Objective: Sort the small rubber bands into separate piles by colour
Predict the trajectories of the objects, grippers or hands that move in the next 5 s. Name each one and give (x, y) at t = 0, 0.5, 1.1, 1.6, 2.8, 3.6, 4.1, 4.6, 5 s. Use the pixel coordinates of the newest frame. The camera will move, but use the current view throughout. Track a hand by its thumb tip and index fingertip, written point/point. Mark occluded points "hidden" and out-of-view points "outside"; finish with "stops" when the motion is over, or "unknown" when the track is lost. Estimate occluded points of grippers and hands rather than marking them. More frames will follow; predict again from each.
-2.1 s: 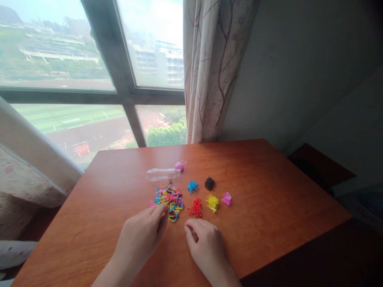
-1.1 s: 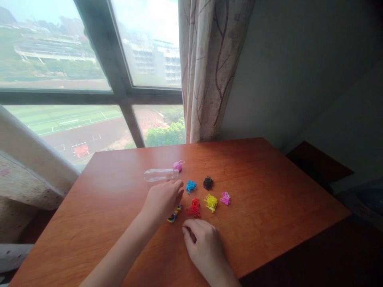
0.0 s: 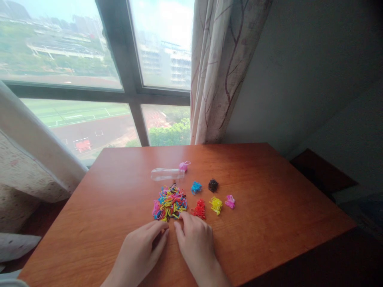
yellow rubber band: (177, 217) (175, 224) (213, 209) hidden hidden hidden hidden hidden hidden
blue rubber band: hidden hidden hidden hidden (169, 216) (178, 194) (194, 186) hidden hidden
left hand: (165, 231)/(168, 234) (165, 231)/(168, 235) (165, 231)/(168, 237) (165, 231)/(167, 236) (165, 220)/(169, 221) (173, 199)/(174, 201) (191, 185)/(190, 189) (174, 195)/(175, 197) (183, 189)/(183, 191)
right hand: (181, 223)/(179, 222) (183, 223)/(179, 227) (216, 212)/(214, 216) (222, 210)/(221, 215) (192, 232)/(189, 238) stops

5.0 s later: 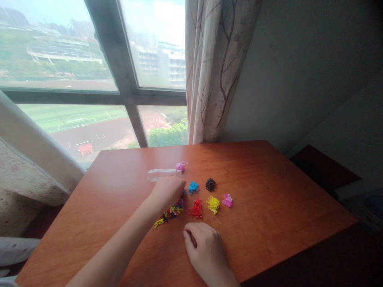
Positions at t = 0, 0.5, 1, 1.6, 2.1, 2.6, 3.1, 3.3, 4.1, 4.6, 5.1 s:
pink rubber band: hidden hidden hidden hidden (177, 215) (216, 206) (233, 202) (230, 201) hidden hidden hidden
left hand: (180, 189)/(181, 191) (182, 188)/(184, 191) (179, 190)/(179, 193) (157, 230)/(160, 237) (156, 236)/(160, 245) (157, 230)/(160, 238) (158, 233)/(159, 243) (158, 233)/(161, 241) (154, 226)/(156, 225) (155, 226)/(156, 228) (156, 227)/(160, 227)
right hand: (190, 233)/(186, 239) (190, 233)/(186, 238) (190, 234)/(186, 238) (184, 225)/(181, 226) (180, 217)/(177, 221) (216, 206)/(214, 210) (235, 201)/(235, 202) (233, 202)/(232, 201) (190, 230)/(184, 235) stops

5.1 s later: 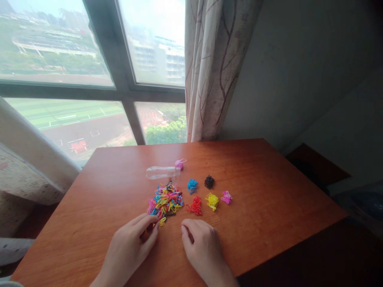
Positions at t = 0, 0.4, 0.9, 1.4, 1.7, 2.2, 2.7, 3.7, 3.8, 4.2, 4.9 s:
yellow rubber band: (162, 222) (203, 208) (210, 199) hidden hidden hidden hidden hidden hidden hidden hidden
yellow rubber band: hidden hidden hidden (156, 224) (156, 224) (166, 224) (178, 225) hidden hidden hidden hidden
black rubber band: hidden hidden hidden hidden hidden hidden hidden (165, 218) (165, 218) (165, 218) (193, 195)
left hand: (155, 225)/(159, 224) (195, 207)/(196, 211) (204, 202)/(205, 204) (165, 212)/(165, 217) (152, 226)/(157, 225) (157, 225)/(161, 230) (168, 226)/(174, 229) (160, 224)/(163, 224) (162, 224)/(163, 224) (162, 221)/(164, 222) (186, 197)/(187, 201)
right hand: (187, 228)/(182, 234) (189, 231)/(185, 234) (189, 232)/(184, 234) (187, 229)/(181, 232) (187, 229)/(180, 231) (187, 229)/(181, 232) (186, 229)/(182, 236) (207, 218)/(206, 227) (200, 223)/(199, 233) (188, 230)/(188, 238) (189, 229)/(187, 236)

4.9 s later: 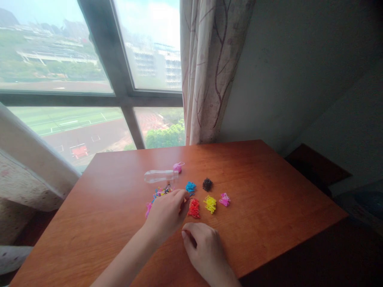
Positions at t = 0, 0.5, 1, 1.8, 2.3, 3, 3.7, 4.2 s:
black rubber band: (191, 199) (208, 182) (205, 190) hidden hidden hidden hidden hidden
black rubber band: hidden hidden hidden (171, 220) (209, 191) hidden hidden hidden
left hand: (184, 201)/(185, 204) (207, 189)/(205, 182) (180, 195)/(181, 198) (155, 221)/(160, 220) (161, 226)/(164, 231) (155, 220)/(158, 220) (155, 223)/(157, 222) (156, 225)/(158, 224)
right hand: (188, 232)/(186, 240) (189, 234)/(183, 236) (188, 233)/(183, 236) (180, 223)/(176, 226) (214, 191)/(212, 193) (199, 204)/(196, 209) (182, 230)/(178, 236) (182, 230)/(178, 236)

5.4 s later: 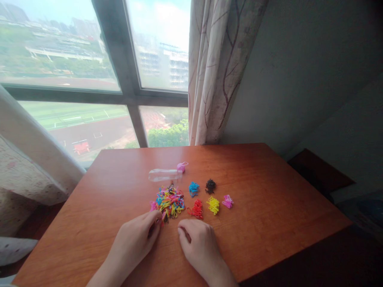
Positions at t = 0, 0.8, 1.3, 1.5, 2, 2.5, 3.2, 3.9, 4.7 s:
pink rubber band: (163, 216) (167, 215) (167, 215) (171, 221) (187, 217) (228, 199) hidden hidden hidden
red rubber band: hidden (170, 224) (170, 224) (170, 224) (170, 224) (170, 224) (170, 224) (170, 224) (199, 203)
left hand: (157, 221)/(160, 224) (161, 222)/(164, 222) (161, 222)/(164, 223) (162, 227)/(167, 228) (165, 226)/(168, 229) (164, 227)/(167, 230) (162, 225)/(165, 227) (162, 225)/(165, 227) (189, 206)/(190, 210)
right hand: (184, 230)/(180, 235) (179, 230)/(178, 233) (178, 225)/(174, 224) (176, 227)/(172, 217) (192, 221)/(187, 218) (231, 202)/(231, 200) (204, 218)/(199, 215) (189, 234)/(183, 235) (189, 235)/(186, 243)

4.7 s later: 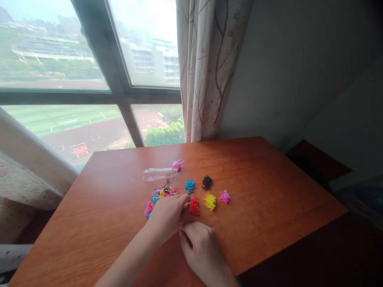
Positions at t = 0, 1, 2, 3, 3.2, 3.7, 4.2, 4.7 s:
left hand: (185, 204)/(187, 207) (171, 217)/(181, 210) (177, 220)/(185, 217) (165, 218)/(177, 212) (154, 227)/(163, 222) (154, 230)/(159, 232) stops
right hand: (186, 233)/(183, 240) (187, 234)/(182, 241) (186, 233)/(182, 241) (186, 233)/(180, 237) (186, 230)/(179, 229) (174, 220)/(172, 213) (176, 219)/(172, 221) (174, 220)/(170, 220)

